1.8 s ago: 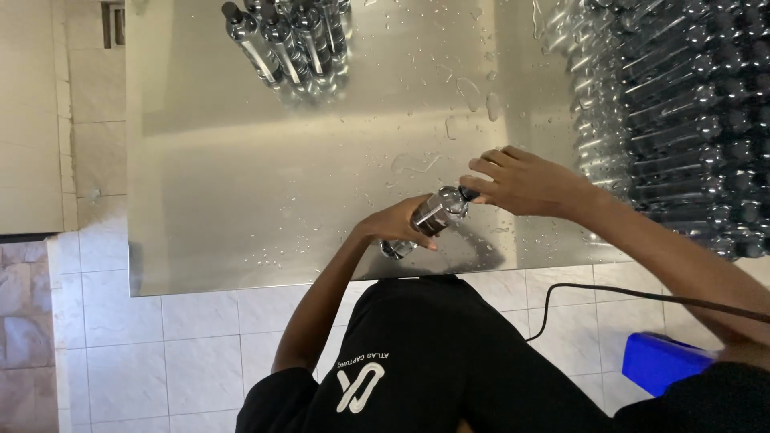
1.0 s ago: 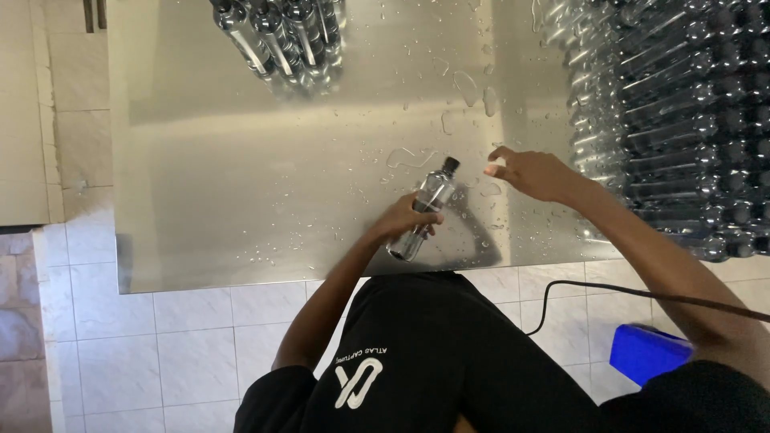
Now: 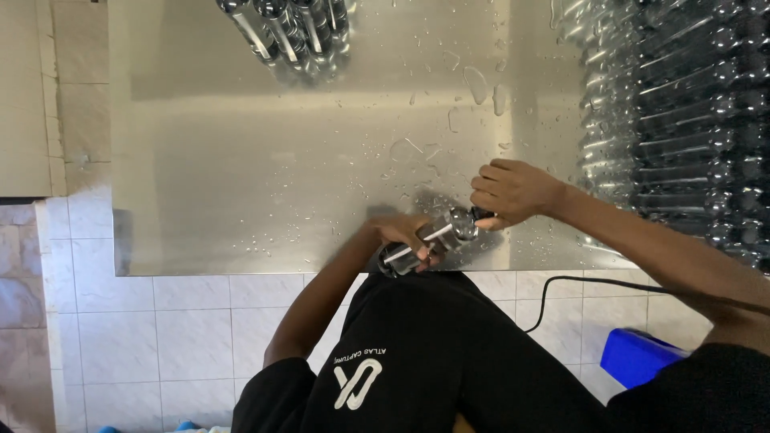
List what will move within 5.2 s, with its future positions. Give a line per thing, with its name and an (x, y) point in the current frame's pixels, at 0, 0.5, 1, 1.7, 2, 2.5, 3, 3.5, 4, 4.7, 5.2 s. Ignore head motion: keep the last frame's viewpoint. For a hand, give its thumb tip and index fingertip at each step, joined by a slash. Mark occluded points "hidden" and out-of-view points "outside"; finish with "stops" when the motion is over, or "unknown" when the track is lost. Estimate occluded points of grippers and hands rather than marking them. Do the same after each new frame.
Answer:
clear water bottle with black cap: (431, 239) (447, 200) (435, 201) (447, 221) (461, 241) (484, 189) (554, 124) (661, 2) outside hidden hidden
clear water bottle with black cap: (249, 29) (249, 29) (249, 29) (249, 29) (249, 29) (249, 29) (249, 29) (249, 29) (249, 29) (249, 29) (246, 75)
left hand: (435, 268)/(450, 253) (446, 218)/(456, 183) (450, 214)/(445, 203) (456, 240)/(465, 224) (472, 262)/(479, 255) (499, 184)/(507, 184) (537, 153)/(544, 111) (477, 190)/(467, 159) (433, 198)/(416, 173) (268, 61)/(209, 36) (264, 77)/(249, 65)
right hand: (476, 229)/(479, 198) (506, 173)/(517, 210) (516, 174)/(517, 170) (494, 193)/(497, 175) (518, 205)/(520, 205) (513, 214)/(528, 222) (589, 104)/(586, 103) outside outside (514, 196)/(507, 196) (531, 244)/(540, 234)

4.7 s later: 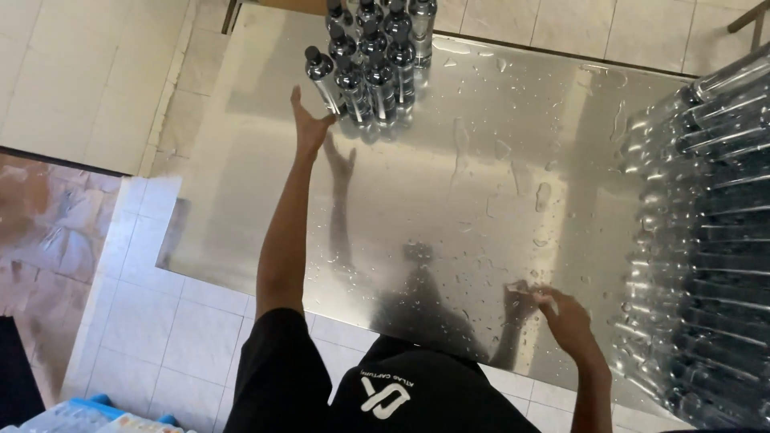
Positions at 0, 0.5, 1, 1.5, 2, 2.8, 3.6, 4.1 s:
clear water bottle with black cap: (326, 82) (315, 124) (408, 250) (428, 265) (423, 272) (440, 323) (477, 289) (460, 292)
left hand: (338, 113)/(296, 85) (329, 128)/(321, 115) (421, 250)/(427, 245) (442, 265)/(449, 265) (435, 283)/(438, 272) (437, 343)/(440, 337) (491, 307)/(485, 293) (470, 312)/(470, 294)
right hand: (539, 293)/(534, 289) (548, 347)/(561, 340) (521, 328)/(533, 317) (525, 343)/(536, 333) (481, 286)/(488, 266) (496, 333)/(509, 308) (568, 306)/(578, 293) (515, 282)/(514, 257)

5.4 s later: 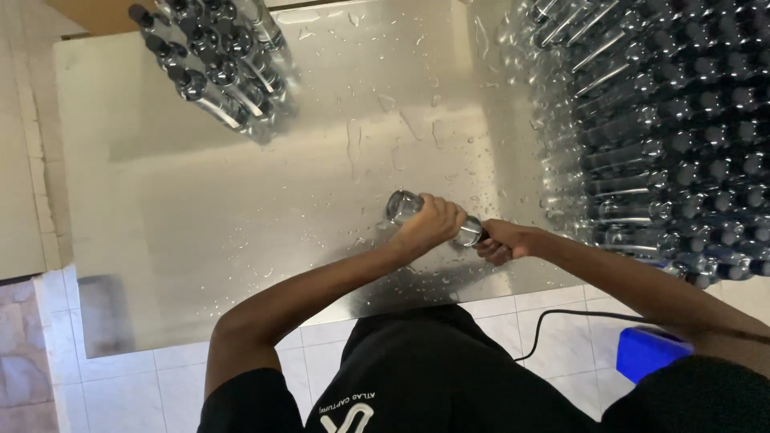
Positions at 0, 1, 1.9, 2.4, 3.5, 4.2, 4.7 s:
clear water bottle with black cap: (436, 219) (565, 52) hidden hidden hidden hidden hidden
clear water bottle with black cap: (214, 100) (214, 100) (204, 126) (314, 252) (333, 262) (358, 285) (385, 307)
left hand: (433, 213)/(448, 210) (308, 209)/(286, 188) (225, 120)/(195, 115) (303, 240)/(322, 228) (341, 263)/(353, 250) (368, 298)/(372, 281) (387, 317)/(397, 326)
right hand: (473, 237)/(489, 240) (586, 23)/(607, 25) (551, 182)/(575, 152) (465, 249)/(481, 235) (419, 271)/(425, 249) (403, 239)/(416, 251) (436, 303)/(440, 265)

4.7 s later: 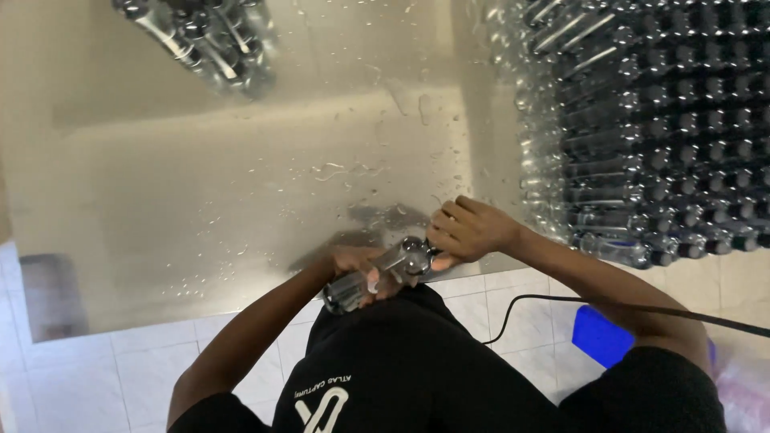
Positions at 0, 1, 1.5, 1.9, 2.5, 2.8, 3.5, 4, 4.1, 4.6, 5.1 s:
clear water bottle with black cap: (381, 274) (504, 138) (576, 50) hidden hidden hidden hidden hidden hidden hidden hidden
clear water bottle with black cap: (217, 51) (217, 51) (217, 51) (217, 51) (214, 66) (290, 171) (336, 214) (333, 227) (335, 230) (350, 266) (370, 254)
left hand: (385, 283)/(393, 294) (480, 172)/(492, 116) (326, 226)/(300, 198) (261, 158)/(227, 144) (233, 63)/(201, 58) (267, 156)/(286, 143) (341, 201)/(352, 193) (344, 218)/(353, 212) (344, 227)/(351, 217) (357, 281)/(372, 256) (393, 266)/(385, 229)
right hand: (433, 271)/(436, 233) (526, 121)/(525, 124) (588, 29)/(603, 22) unknown

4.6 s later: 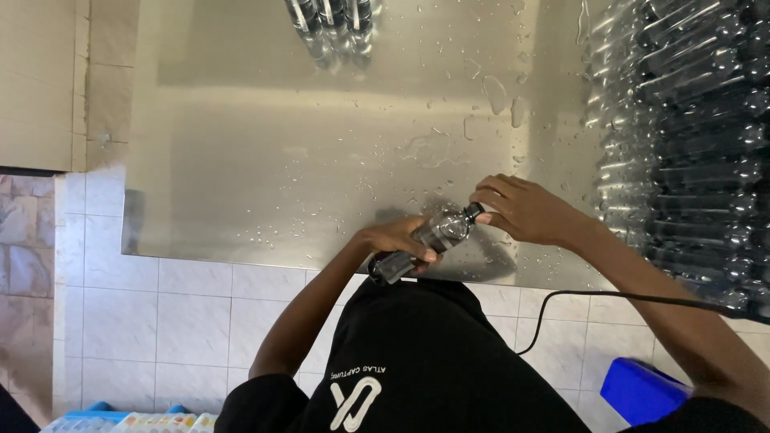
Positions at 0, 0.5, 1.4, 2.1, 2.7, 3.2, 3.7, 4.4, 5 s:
clear water bottle with black cap: (426, 244) (445, 237) (503, 236) (570, 160) (693, 105) hidden hidden hidden hidden
clear water bottle with black cap: (301, 14) (301, 14) (301, 14) (301, 14) (301, 14) (301, 14) outside (386, 192) (418, 209)
left hand: (433, 259)/(449, 240) (473, 250)/(461, 218) (536, 245)/(526, 244) (563, 184)/(593, 142) (396, 150)/(381, 122) (308, 36)/(261, 19) outside (389, 175)/(401, 178) (425, 207)/(437, 200)
right hand: (477, 216)/(475, 201) (496, 226)/(495, 203) (559, 215)/(572, 234) (629, 154)/(624, 158) (720, 89)/(738, 85) (726, 161)/(701, 128) (552, 243)/(559, 238) (507, 224)/(514, 219) (480, 203)/(486, 182)

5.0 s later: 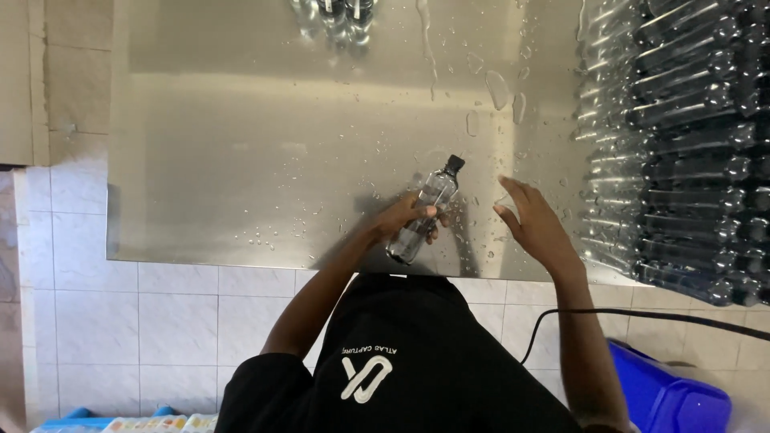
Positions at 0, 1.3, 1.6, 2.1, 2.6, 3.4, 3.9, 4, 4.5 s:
clear water bottle with black cap: (427, 210) (459, 240) (482, 242) (508, 208) (546, 188) (687, 133) hidden hidden hidden
left hand: (437, 210)/(446, 201) (481, 257)/(480, 248) (494, 267)/(496, 266) (539, 232)/(529, 205) (530, 189)/(565, 184) (468, 197)/(454, 161) (383, 59)/(356, 45) (379, 9)/(337, 3) outside
right hand: (493, 206)/(497, 184) (516, 217)/(518, 233) (534, 249)/(544, 222) (566, 190)/(569, 210) (595, 188)/(579, 201) (703, 119)/(721, 122) (711, 147)/(705, 123) (628, 172)/(613, 166) (534, 266)/(536, 261)

